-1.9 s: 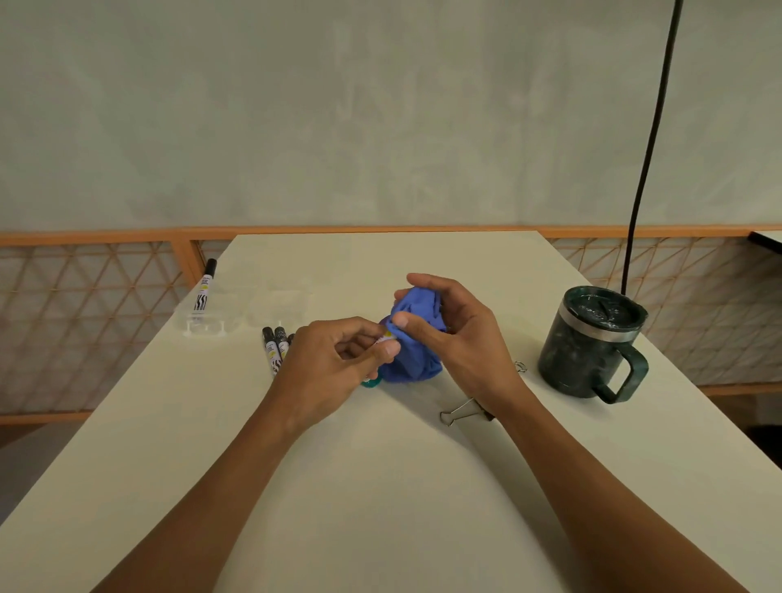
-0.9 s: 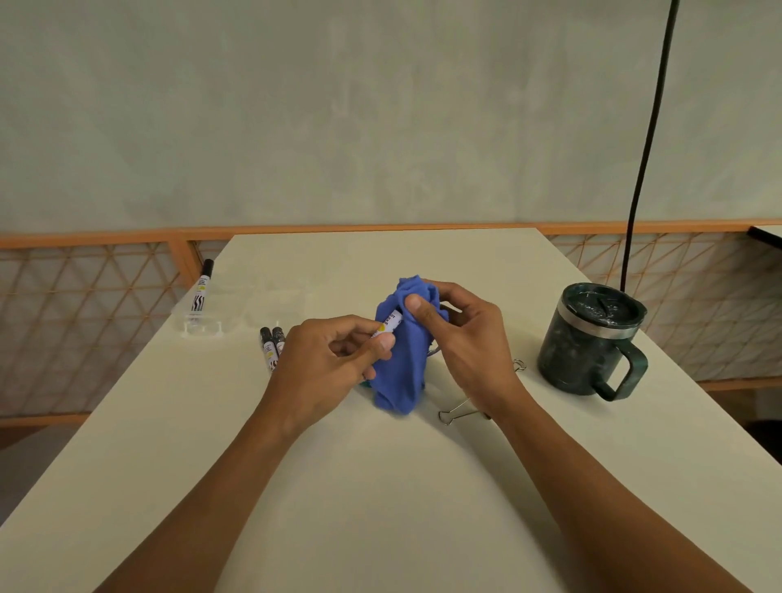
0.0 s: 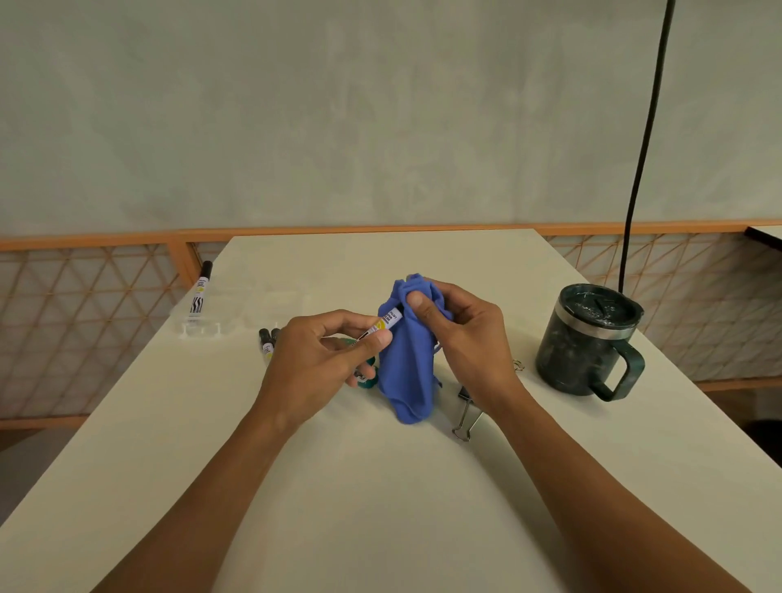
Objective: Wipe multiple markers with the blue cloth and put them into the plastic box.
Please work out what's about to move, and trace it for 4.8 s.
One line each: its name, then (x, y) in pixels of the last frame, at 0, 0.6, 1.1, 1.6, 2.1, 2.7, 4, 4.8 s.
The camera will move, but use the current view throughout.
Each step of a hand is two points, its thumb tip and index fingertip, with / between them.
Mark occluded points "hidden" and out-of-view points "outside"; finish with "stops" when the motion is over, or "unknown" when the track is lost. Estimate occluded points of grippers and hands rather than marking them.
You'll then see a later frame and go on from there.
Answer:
blue cloth: (409, 351) (429, 344) (414, 349) (421, 352) (414, 346) (408, 377) (393, 347) (420, 332)
white marker with black cap: (378, 326) (385, 322) (380, 329) (392, 327) (404, 312) (393, 337) (334, 293) (368, 308)
left hand: (381, 335)/(378, 327) (377, 328)/(381, 331) (380, 338)/(377, 323) (384, 345)/(383, 333) (397, 343)/(394, 326) (335, 285)/(348, 312) (346, 295)/(351, 314) (363, 319)/(360, 323)
right hand: (422, 293)/(413, 287) (449, 275)/(431, 292) (438, 282)/(420, 301) (438, 284)/(427, 293) (421, 289)/(412, 299) (379, 329)/(392, 346) (383, 326)/(385, 336) (429, 286)/(419, 277)

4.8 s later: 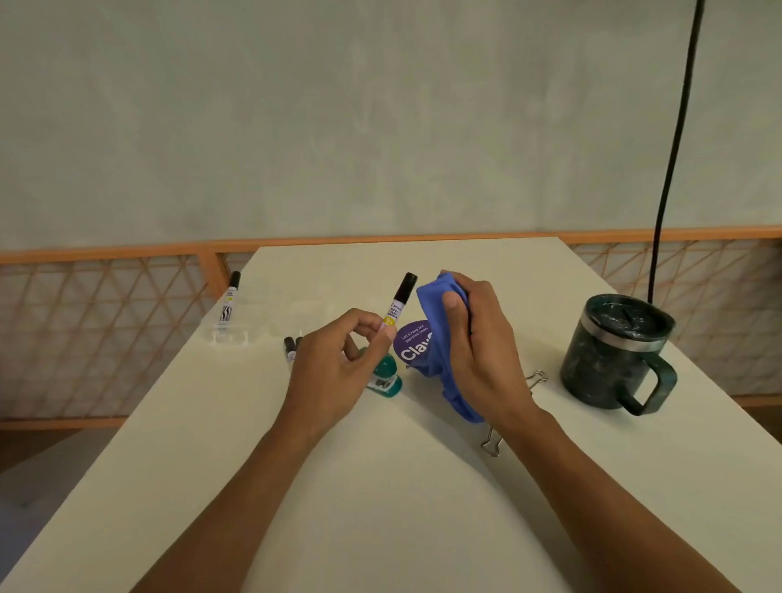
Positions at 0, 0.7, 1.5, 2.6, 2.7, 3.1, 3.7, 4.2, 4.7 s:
blue cloth: (442, 342) (461, 353) (450, 361) (439, 353) (439, 346) (444, 332) (460, 322) (455, 360) (436, 374)
white marker with black cap: (391, 318) (364, 312) (229, 284) (235, 301) stops
white marker with black cap: (291, 355) (291, 355) (291, 355) (291, 355) (291, 355) (291, 355) (291, 355) (291, 355) (279, 374)
left hand: (386, 328)/(383, 333) (359, 322)/(357, 321) (239, 285)/(225, 289) (399, 334)/(385, 301) (444, 363)/(420, 305) (429, 325)/(424, 327) (357, 326)/(381, 312) (295, 353)/(275, 370) (296, 346)/(265, 369)
right hand: (451, 297)/(441, 288) (475, 284)/(464, 301) (451, 297)/(452, 300) (445, 292)/(450, 289) (448, 290)/(448, 288) (485, 278)/(478, 274) (511, 268)/(499, 263) (488, 294)/(481, 295) (461, 306)/(456, 306)

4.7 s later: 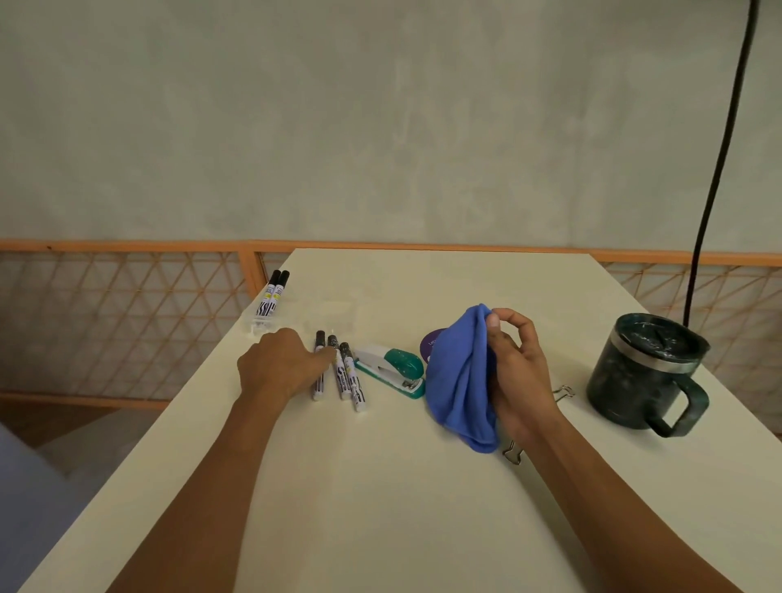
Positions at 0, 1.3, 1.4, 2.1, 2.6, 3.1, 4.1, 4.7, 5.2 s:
white marker with black cap: (318, 366) (453, 356) (456, 359) (459, 365) (450, 362) (467, 354) (455, 347) (460, 342) (467, 355)
left hand: (329, 343)/(298, 362) (443, 359)/(435, 354) (446, 364)/(439, 357) (442, 355)/(444, 369) (431, 345)/(441, 358) (444, 365)/(437, 366) (430, 351)/(426, 360) (424, 345)/(429, 372) (436, 349)/(449, 374)
right hand: (490, 315)/(486, 315) (467, 324)/(478, 313) (478, 318)/(480, 314) (477, 313)/(484, 316) (458, 329)/(467, 322) (485, 310)/(492, 313) (494, 310)/(482, 315) (506, 303)/(499, 313) (485, 307)/(491, 316)

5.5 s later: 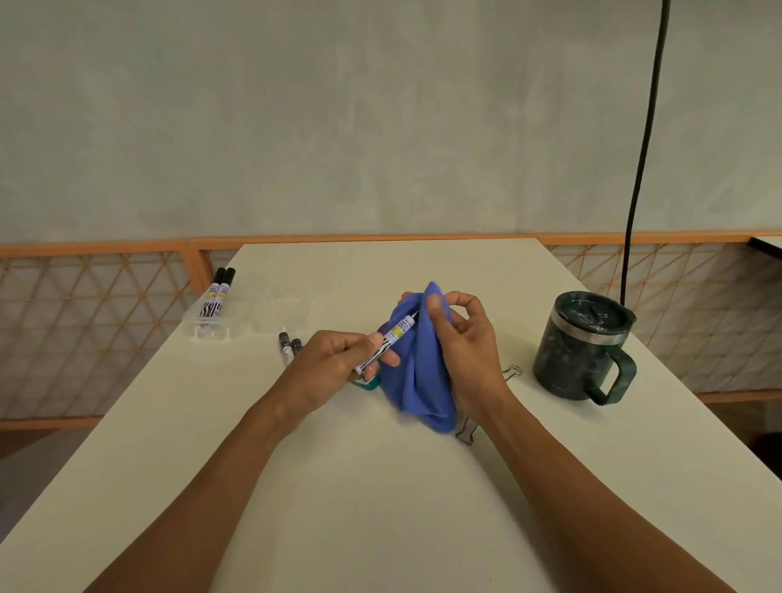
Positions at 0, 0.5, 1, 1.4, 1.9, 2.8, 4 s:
blue cloth: (419, 363) (424, 356) (424, 358) (413, 361) (405, 354) (404, 381) (391, 369)
white marker with black cap: (390, 339) (396, 335) (399, 333) (403, 329) (432, 312) (404, 345) (389, 334)
left hand: (374, 333)/(392, 361) (389, 339)/(392, 370) (391, 329)/(400, 369) (385, 323)/(394, 362) (375, 325)/(366, 330) (346, 292)/(350, 311) (345, 304)/(351, 303)
right hand: (429, 299)/(436, 304) (438, 284)/(441, 301) (438, 291)/(441, 306) (420, 298)/(427, 302) (455, 286)/(437, 281) (391, 318)/(389, 313) (383, 327)/(382, 332)

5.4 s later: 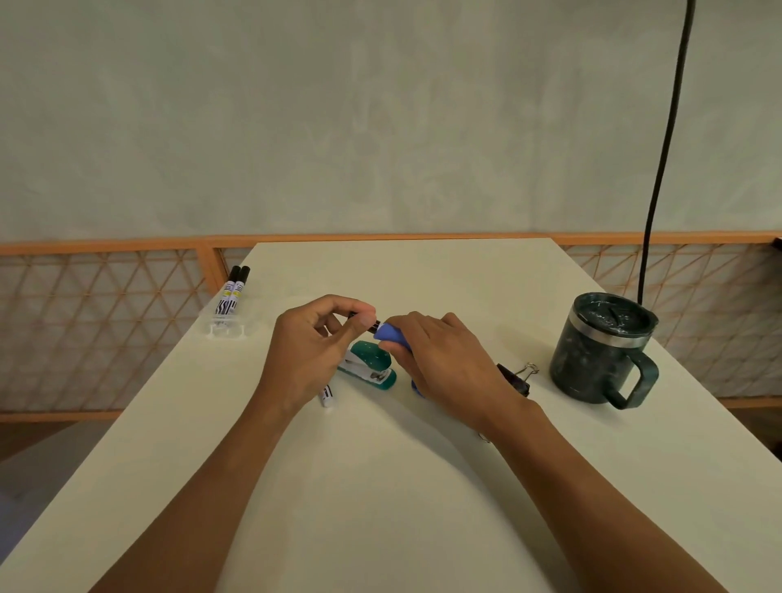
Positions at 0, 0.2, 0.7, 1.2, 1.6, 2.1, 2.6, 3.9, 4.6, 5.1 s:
blue cloth: (393, 336) (422, 370) (433, 373) (429, 373) (435, 375) (433, 372) (428, 369) (424, 369) (429, 372) (438, 363)
white marker with black cap: (400, 337) (370, 318) (369, 305) (365, 308) (314, 292) (290, 277) (230, 281) (244, 293) stops
white marker with black cap: (300, 359) (300, 359) (300, 359) (300, 359) (300, 359) (300, 359) (300, 359) (300, 359) (296, 366) (282, 349)
left hand: (366, 315)/(368, 309) (334, 303)/(337, 294) (329, 286)/(334, 283) (354, 299)/(365, 304) (310, 285)/(311, 275) (297, 266)/(287, 267) (241, 265)/(229, 269) (250, 282)/(237, 284) (314, 356)/(295, 373) (295, 347)/(279, 370)
right hand: (387, 338)/(391, 333) (405, 328)/(396, 337) (418, 328)/(410, 320) (410, 340)/(413, 331) (423, 325)/(428, 316) (423, 323)/(426, 309) (418, 323)/(419, 310) (417, 322)/(422, 308) (431, 317)/(420, 302) (456, 303)/(438, 290)

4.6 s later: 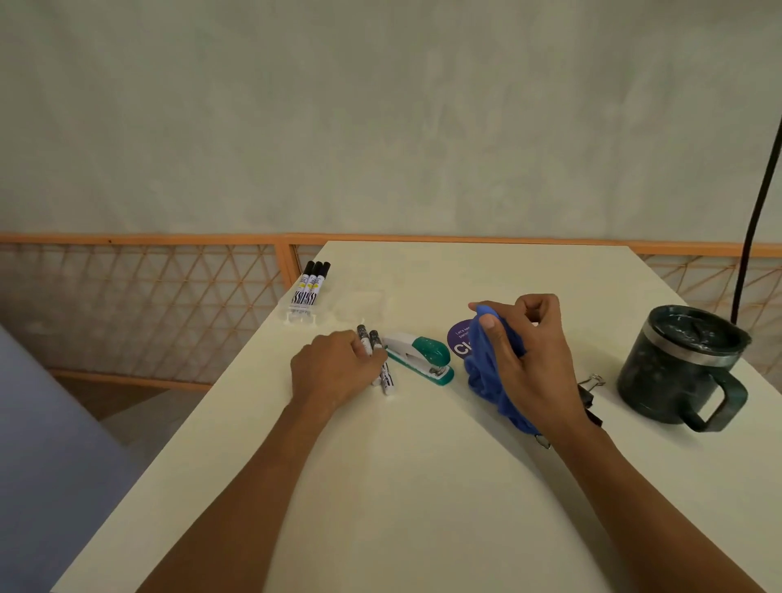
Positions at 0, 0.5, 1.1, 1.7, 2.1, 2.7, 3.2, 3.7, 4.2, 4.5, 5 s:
blue cloth: (487, 370) (497, 363) (513, 355) (501, 359) (510, 365) (499, 355) (520, 362) (506, 364) stops
white marker with black cap: (368, 351) (357, 335) (487, 315) (481, 328) (490, 338) (484, 327) (507, 335) (485, 336) (475, 325) (485, 331) (482, 332)
left hand: (378, 347)/(360, 361) (361, 337)/(346, 356) (466, 333)/(465, 337) (465, 342)/(463, 345) (470, 347)/(471, 358) (467, 342)/(462, 342) (481, 355)/(474, 353) (474, 353)/(460, 350) (466, 340)/(452, 337) (472, 345)/(457, 342) (474, 347)/(457, 344)
right hand: (493, 317)/(482, 302) (519, 305)/(501, 292) (549, 300)/(530, 308) (520, 307)/(521, 280) (528, 312)/(527, 298) (525, 302)/(516, 283) (560, 296)/(536, 295) (519, 306)/(521, 287) (534, 295)/(522, 285) (531, 300)/(523, 291) (521, 303)/(521, 282)

